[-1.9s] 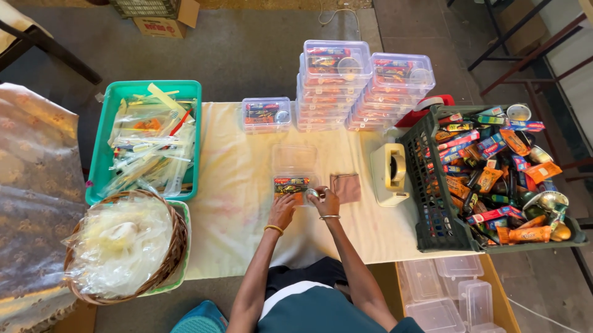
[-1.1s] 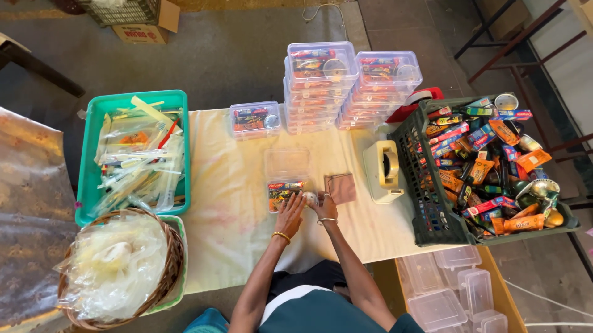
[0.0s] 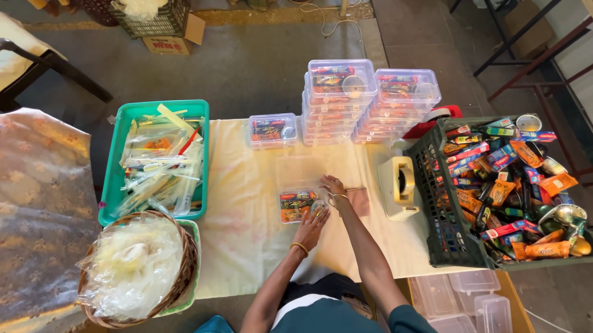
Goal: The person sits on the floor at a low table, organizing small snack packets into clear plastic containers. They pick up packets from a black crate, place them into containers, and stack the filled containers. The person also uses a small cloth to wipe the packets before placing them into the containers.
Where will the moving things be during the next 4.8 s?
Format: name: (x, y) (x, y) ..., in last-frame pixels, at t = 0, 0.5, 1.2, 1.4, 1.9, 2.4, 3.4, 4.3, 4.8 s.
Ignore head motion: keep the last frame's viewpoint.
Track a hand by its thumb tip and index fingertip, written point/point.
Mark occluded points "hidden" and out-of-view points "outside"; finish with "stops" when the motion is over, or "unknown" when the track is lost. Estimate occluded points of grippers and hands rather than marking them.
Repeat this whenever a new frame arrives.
clear plastic container with hinged lid: (300, 203) (300, 203) (299, 197) (299, 196) (299, 198) (331, 185) (412, 73) (407, 65) (407, 65)
small steel cup: (319, 207) (315, 205) (315, 201) (316, 200) (316, 202) (352, 185) (431, 76) (425, 69) (425, 69)
left hand: (314, 229)/(329, 210) (321, 232)/(328, 210) (285, 206)/(272, 195) (285, 207)/(272, 197) (285, 209)/(277, 203) (289, 208)/(293, 203) stops
right hand: (323, 175)/(325, 175) (337, 180)/(322, 177) (320, 204)/(326, 195) (323, 205)/(326, 199) (323, 207)/(327, 206) (361, 196)/(369, 188) (446, 82)/(446, 81) (482, 114)/(485, 116) (442, 164)/(459, 162)

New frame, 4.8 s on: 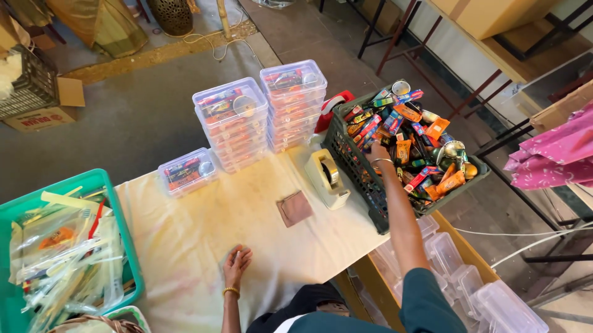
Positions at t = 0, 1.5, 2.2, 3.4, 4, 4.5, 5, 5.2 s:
dark green packet: hidden hidden hidden (260, 228) (253, 249) (253, 249) (246, 253) (246, 254)
red toothpaste pack and orange packet bunch: hidden (398, 143) (415, 151) (269, 221) (261, 247) stops
small steel cup: hidden hidden (441, 156) (441, 156) (441, 156) (438, 153) (342, 191) (279, 238)
left hand: (239, 251)/(241, 244) (241, 253)/(243, 246) (239, 253)/(241, 246) (241, 255)/(242, 248) (242, 256)/(244, 249) (240, 254)/(242, 247) (250, 252)/(236, 249) (257, 255)/(231, 241)
right hand: (362, 154)/(375, 146) (385, 152)/(407, 145) (440, 126)/(434, 135) (268, 240)/(266, 227) (392, 153)/(405, 149) (424, 154)/(447, 146) (345, 188)/(349, 179) (272, 248)/(279, 234)

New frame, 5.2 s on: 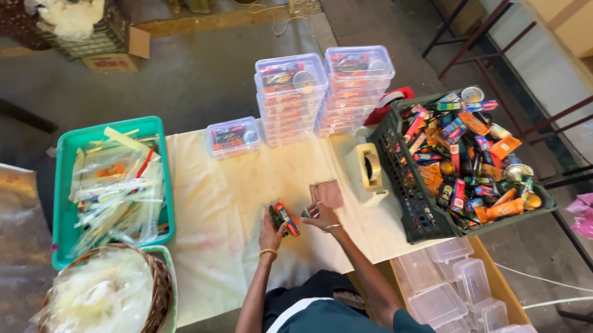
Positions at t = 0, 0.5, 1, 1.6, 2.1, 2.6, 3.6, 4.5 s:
small pinkish-brown cloth: (326, 194) (325, 198) (309, 189) (277, 207) (288, 202) (295, 199) (291, 193) (279, 193)
dark green packet: (277, 219) (284, 215) (271, 216) (280, 212) (286, 213) (291, 219) (292, 214) (281, 212)
small steel cup: (310, 212) (297, 199) stops
left hand: (287, 223)/(266, 204) (296, 223)/(273, 203) (271, 221)/(271, 216) (281, 228)/(276, 210) (284, 220)/(288, 226) (291, 221)/(296, 229) (280, 219)/(287, 234) (274, 213)/(284, 224)
right hand: (302, 220)/(310, 209) (327, 196)/(347, 189) (305, 198)/(315, 190) (283, 195)/(276, 205) (297, 183)/(289, 197) (294, 188)/(292, 196) (319, 186)/(294, 183) (276, 192)/(275, 187)

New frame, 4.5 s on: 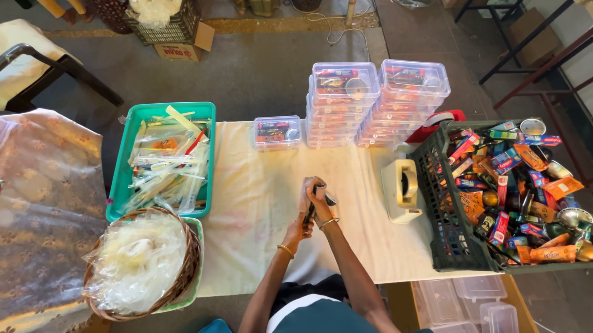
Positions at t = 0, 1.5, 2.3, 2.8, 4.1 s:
small pinkish-brown cloth: (309, 191) (326, 199) (320, 182) (334, 191) (319, 190)
dark green packet: (310, 209) (313, 211) (318, 197) (313, 205) (313, 208)
left hand: (303, 210)/(311, 222) (308, 218)/(301, 212) (309, 195)/(318, 202) (314, 212)/(308, 209) (317, 214)/(312, 213)
right hand: (310, 189)/(309, 184) (326, 190)/(320, 196) (328, 174)/(313, 186) (328, 186)/(326, 191) (320, 187)/(322, 186)

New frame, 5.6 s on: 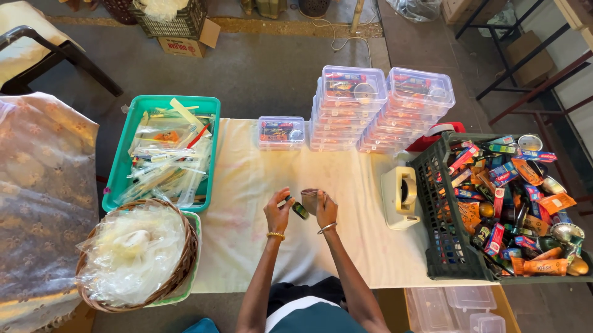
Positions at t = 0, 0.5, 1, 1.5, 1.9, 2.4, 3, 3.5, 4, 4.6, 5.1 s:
small pinkish-brown cloth: (311, 200) (325, 200) (307, 203) (313, 219) (318, 204) (323, 211) (308, 202) (324, 192) (315, 207) (321, 207) (322, 209)
dark green packet: (297, 208) (284, 212) (292, 203) (304, 213) (305, 211) (312, 211) (317, 196) (311, 208) (312, 217) (312, 211) (309, 213)
left hand: (293, 198)/(287, 189) (282, 203)/(280, 197) (289, 197)/(288, 196) (297, 204)/(299, 199) (296, 203)/(296, 212) (304, 216)/(302, 213) (308, 208)/(311, 202) (300, 208)/(300, 220) (306, 213)/(307, 223) (299, 205)/(300, 220) (300, 208)/(297, 218)
right hand: (320, 190)/(318, 198) (348, 193)/(335, 192) (293, 206)/(294, 198) (306, 202)/(301, 220) (316, 195)/(318, 198) (343, 193)/(327, 200) (316, 191)/(307, 195) (342, 180)/(328, 184) (321, 189)/(321, 197) (332, 190)/(324, 200) (323, 196)/(319, 205)

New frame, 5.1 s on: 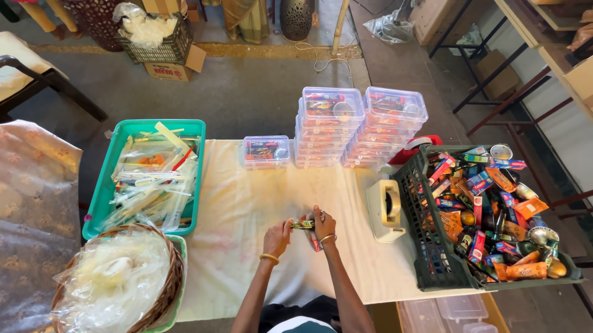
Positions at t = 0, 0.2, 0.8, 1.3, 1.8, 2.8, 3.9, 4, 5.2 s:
small pinkish-brown cloth: (314, 220) (317, 212) (306, 232) (305, 233) (309, 236) (321, 207) (302, 227) (304, 232) (298, 203)
dark green packet: (302, 224) (302, 220) (296, 230) (292, 228) (294, 231) (289, 212) (289, 236) (290, 234) (296, 192)
left hand: (292, 220)/(290, 230) (285, 216)/(288, 234) (295, 223)/(295, 234) (292, 222)/(291, 228) (291, 222)/(291, 225) (286, 207)/(291, 207) (287, 238)/(285, 230) (290, 237)/(288, 223) (296, 212)/(289, 201)
right hand: (315, 207)/(311, 217) (320, 204)/(319, 208) (296, 236)/(302, 222) (294, 237)/(304, 230) (302, 220)/(308, 237) (334, 197)/(323, 198) (296, 219)/(302, 226) (300, 220)/(301, 227) (301, 196)/(298, 201)

